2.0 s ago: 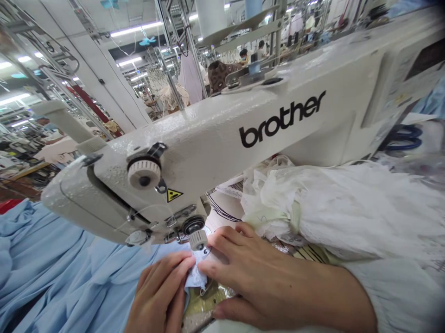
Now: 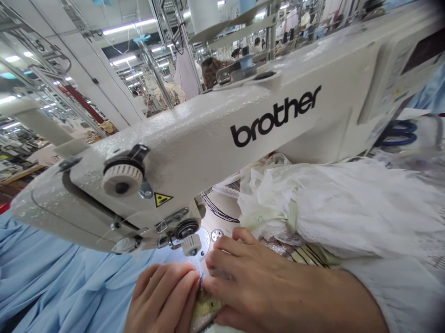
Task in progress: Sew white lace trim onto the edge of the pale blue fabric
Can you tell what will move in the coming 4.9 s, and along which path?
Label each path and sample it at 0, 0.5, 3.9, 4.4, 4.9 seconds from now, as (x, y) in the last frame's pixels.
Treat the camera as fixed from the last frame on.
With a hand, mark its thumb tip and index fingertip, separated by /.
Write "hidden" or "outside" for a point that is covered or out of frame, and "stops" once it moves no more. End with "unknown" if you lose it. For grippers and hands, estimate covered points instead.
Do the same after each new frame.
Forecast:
pale blue fabric with white lace trim: (122, 290) (119, 292) (135, 274) (121, 290) (120, 294)
left hand: (185, 285)/(198, 276) (186, 287)/(198, 277) (190, 276)/(196, 255) (187, 281)/(195, 262) (188, 277)/(195, 255)
right hand: (214, 315)/(219, 293) (214, 313)/(212, 286) (212, 309)/(216, 281) (212, 311)/(211, 280) (205, 308)/(206, 274)

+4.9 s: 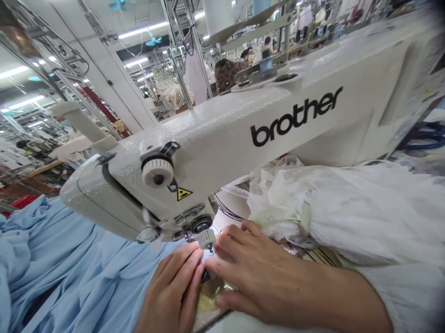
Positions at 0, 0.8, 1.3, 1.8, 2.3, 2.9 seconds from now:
pale blue fabric with white lace trim: (136, 282) (137, 277) (136, 281) (128, 275) (127, 279) (128, 272)
left hand: (198, 271)/(205, 251) (198, 271)/(202, 255) (196, 264)/(204, 250) (190, 264)/(202, 253) (191, 268)/(202, 254) (188, 272)/(202, 252)
right hand: (215, 303)/(215, 271) (217, 300)/(213, 266) (217, 300)/(207, 258) (223, 285)/(216, 261) (217, 287)/(210, 263) (218, 291)/(217, 263)

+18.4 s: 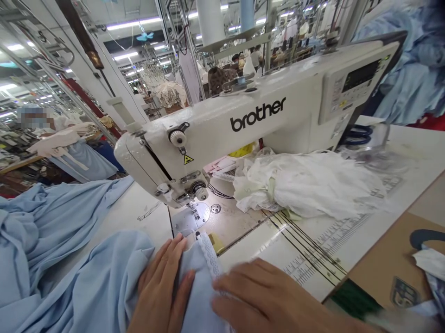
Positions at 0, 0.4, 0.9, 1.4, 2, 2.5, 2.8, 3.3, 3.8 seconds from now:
pale blue fabric with white lace trim: (136, 282) (136, 267) (139, 250) (138, 251) (139, 252) (139, 248) stops
left hand: (186, 272)/(186, 241) (189, 260)/(199, 237) (188, 243)/(195, 224) (189, 247)/(197, 231) (187, 233)/(196, 220) (186, 233)/(194, 220) (186, 233)/(194, 222) (190, 237)/(196, 223) (189, 240)/(196, 223)

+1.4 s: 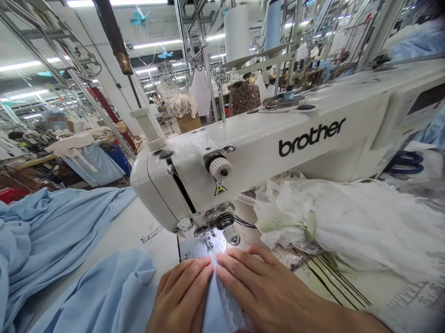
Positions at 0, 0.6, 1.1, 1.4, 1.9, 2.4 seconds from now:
left hand: (202, 292)/(212, 269) (201, 272)/(211, 253) (199, 272)/(210, 254) (199, 272)/(209, 256) (205, 280)/(211, 259) (201, 279)/(210, 257)
right hand: outside/(216, 267) (222, 315)/(213, 255) (220, 313)/(213, 254) (225, 282)/(224, 265) (221, 316)/(215, 266) (220, 317)/(214, 263)

